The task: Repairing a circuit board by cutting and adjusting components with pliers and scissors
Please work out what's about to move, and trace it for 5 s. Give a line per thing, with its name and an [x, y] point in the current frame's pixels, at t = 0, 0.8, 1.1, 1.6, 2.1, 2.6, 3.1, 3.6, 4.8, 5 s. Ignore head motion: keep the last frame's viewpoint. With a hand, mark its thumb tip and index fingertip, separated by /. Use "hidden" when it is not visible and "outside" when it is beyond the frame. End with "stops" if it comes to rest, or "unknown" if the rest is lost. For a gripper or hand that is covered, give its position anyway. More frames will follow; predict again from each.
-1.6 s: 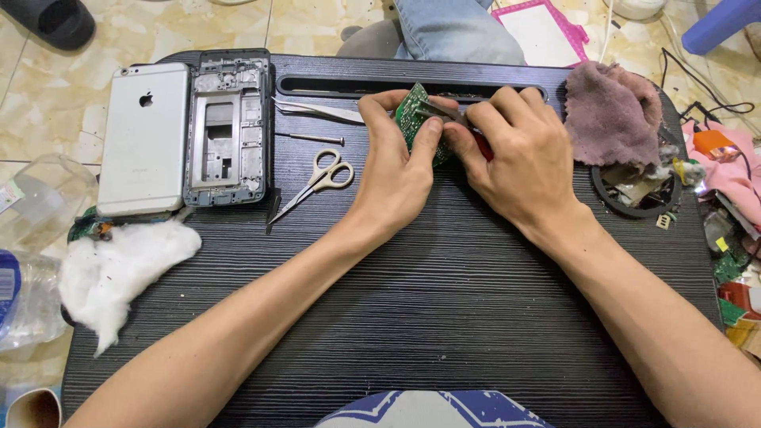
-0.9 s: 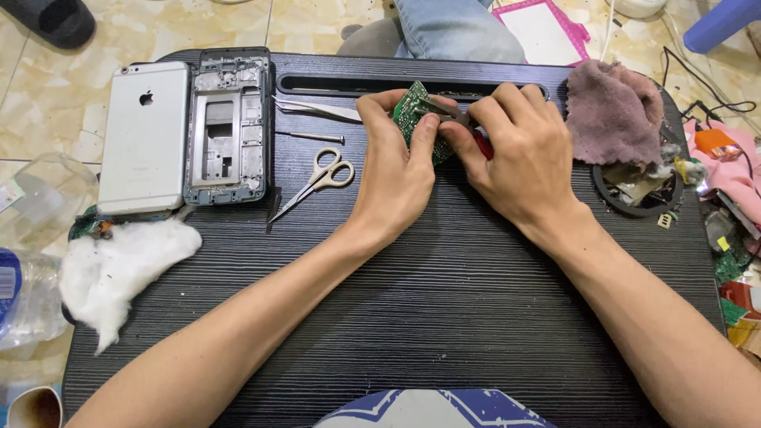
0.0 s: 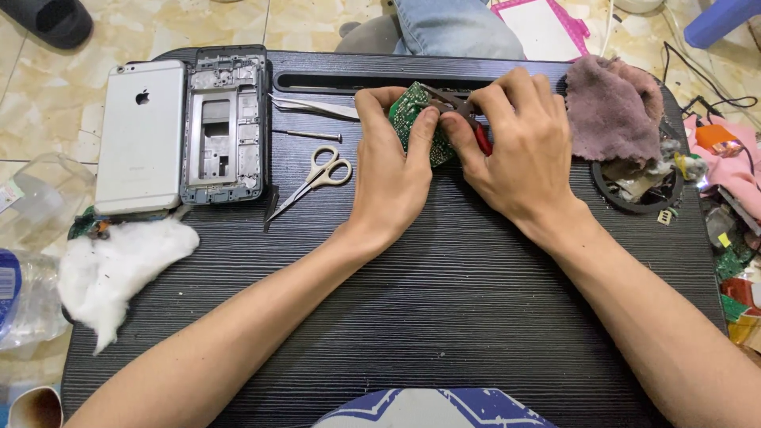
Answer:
green circuit board: [419, 121] [418, 121] [416, 122] [416, 123] [417, 125] [416, 124] [413, 121] [413, 125] [405, 120] [402, 119]
red-handled pliers: [466, 111] [457, 110] [455, 108] [452, 108] [452, 106] [452, 105] [458, 110] [456, 111] [444, 118] [442, 113]
left hand: [427, 110]/[401, 99] [429, 109]/[402, 104] [429, 108]/[399, 105] [433, 106]/[398, 104] [434, 107]/[411, 109] [437, 103]/[412, 111] [433, 104]/[403, 103] [427, 106]/[402, 107] [415, 103]/[391, 105] [409, 99]/[386, 103]
right hand: [446, 113]/[475, 106] [442, 118]/[474, 124] [449, 110]/[471, 120] [451, 109]/[472, 127] [453, 109]/[469, 123] [453, 106]/[469, 127] [442, 116]/[465, 108] [435, 120]/[461, 114] [450, 142]/[448, 103] [461, 158]/[449, 94]

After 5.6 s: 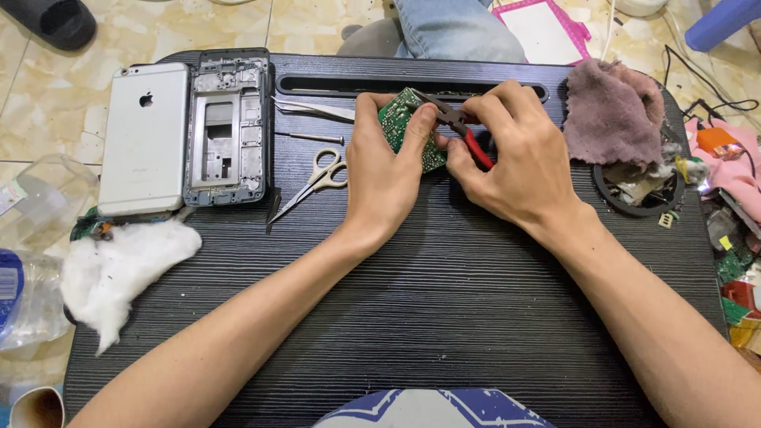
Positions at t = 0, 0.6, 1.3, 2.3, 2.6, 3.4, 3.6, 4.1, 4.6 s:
red-handled pliers: [454, 119] [454, 118] [458, 109] [469, 112] [472, 113] [470, 113] [469, 111] [470, 108] [481, 97]
left hand: [429, 107]/[402, 109] [441, 102]/[415, 111] [441, 104]/[410, 120] [438, 119]/[406, 104] [438, 119]/[418, 98] [442, 125]/[430, 105] [436, 121]/[421, 98] [435, 112]/[423, 90] [430, 123]/[417, 108]
right hand: [454, 138]/[466, 111] [460, 114]/[463, 129] [458, 113]/[474, 120] [465, 120]/[477, 104] [471, 117]/[480, 104] [470, 119]/[477, 104] [469, 119]/[477, 103] [468, 117]/[480, 101] [480, 104]/[488, 89]

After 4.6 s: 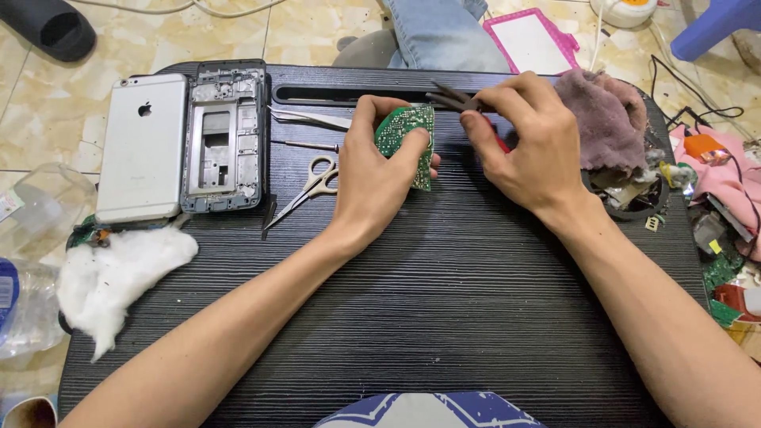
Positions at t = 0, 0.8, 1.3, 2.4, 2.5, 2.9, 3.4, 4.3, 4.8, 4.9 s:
red-handled pliers: [470, 106] [464, 116] [462, 122] [465, 111] [462, 113] [460, 120] [453, 122] [451, 127] [455, 120] [456, 118]
left hand: [421, 131]/[408, 117] [427, 132]/[410, 116] [430, 120]/[413, 118] [430, 126]/[415, 110] [431, 125]/[410, 104] [434, 137]/[408, 89] [424, 125]/[420, 93] stops
right hand: [469, 112]/[476, 98] [463, 119]/[470, 111] [455, 127]/[469, 120] [468, 108]/[469, 123] [464, 112]/[472, 118] [456, 124]/[466, 111] [448, 129]/[461, 115] [444, 136]/[461, 122] [451, 125]/[463, 116] [452, 123]/[467, 111]

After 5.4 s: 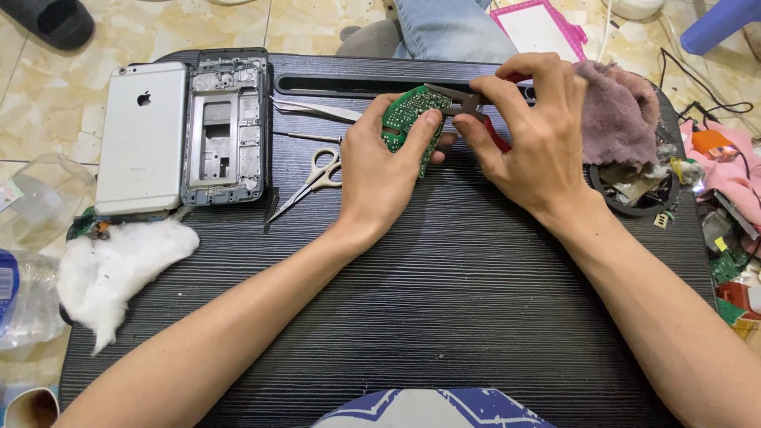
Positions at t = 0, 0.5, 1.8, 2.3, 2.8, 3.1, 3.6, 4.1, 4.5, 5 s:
red-handled pliers: [470, 103] [464, 103] [455, 120] [458, 111] [457, 118] [458, 119] [467, 103] [467, 104] [467, 107] [469, 113]
left hand: [437, 110]/[430, 105] [432, 106]/[424, 108] [430, 122]/[429, 116] [434, 109]/[416, 89] [429, 113]/[415, 97] [429, 111]/[409, 93] [431, 108]/[422, 101] [435, 107]/[423, 110] [437, 112]/[425, 115] [442, 117]/[428, 120]
right hand: [457, 114]/[476, 81] [468, 119]/[471, 76] [451, 125]/[455, 105] [450, 119]/[467, 96] [444, 128]/[459, 110] [444, 129]/[460, 112] [456, 109]/[470, 91] [455, 108]/[474, 85] [447, 121]/[468, 88] [482, 125]/[470, 103]

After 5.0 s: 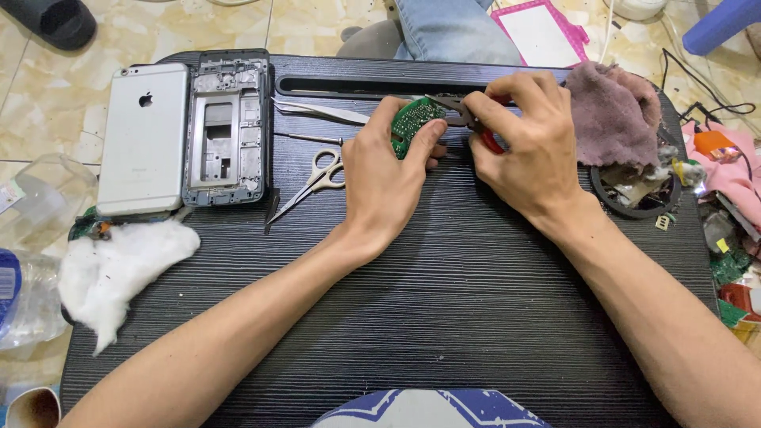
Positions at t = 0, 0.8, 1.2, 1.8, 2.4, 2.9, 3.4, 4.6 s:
red-handled pliers: [468, 114] [460, 121] [460, 122] [461, 131] [467, 111] [463, 109] [457, 108] [456, 119]
left hand: [441, 119]/[428, 122] [439, 114]/[416, 101] [440, 114]/[422, 108] [438, 117]/[416, 113] [444, 112]/[427, 112] [440, 112]/[423, 117] [431, 107]/[414, 118] [442, 110]/[410, 103]
right hand: [482, 127]/[470, 104] [465, 126]/[465, 107] [471, 128]/[463, 111] [461, 136]/[461, 120] [465, 119]/[470, 99] [465, 118]/[482, 98] [476, 131]/[483, 113] [461, 127]/[459, 104]

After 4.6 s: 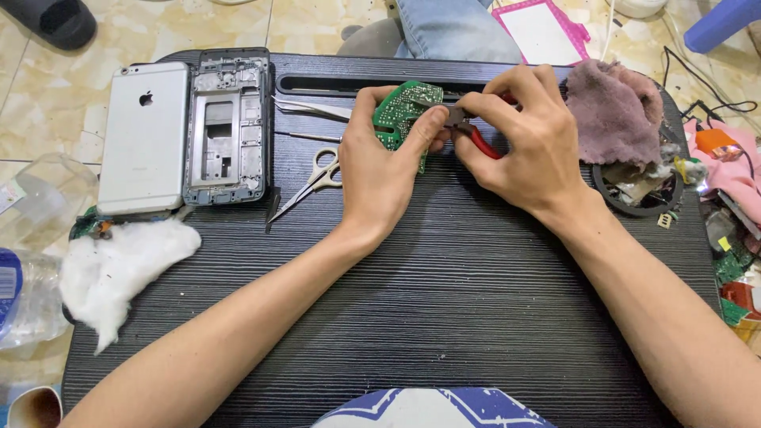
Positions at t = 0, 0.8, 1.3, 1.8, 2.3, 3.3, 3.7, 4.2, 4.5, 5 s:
red-handled pliers: [457, 117] [455, 118] [455, 122] [457, 121] [465, 106] [461, 122] [476, 106] [472, 106] stops
left hand: [443, 108]/[411, 100] [439, 109]/[409, 100] [438, 111]/[411, 107] [438, 108]/[407, 101] [442, 107]/[420, 109] [442, 103]/[419, 106] [434, 100]/[410, 109] [445, 110]/[422, 111] [447, 109]/[428, 116] [444, 113]/[414, 111]
right hand: [462, 125]/[460, 102] [464, 127]/[461, 103] [465, 129]/[456, 110] [468, 129]/[461, 109] [475, 118]/[467, 86] [463, 127]/[456, 114] [478, 110]/[467, 100] [476, 116]/[469, 86] [472, 113]/[467, 84] [475, 114]/[471, 91]

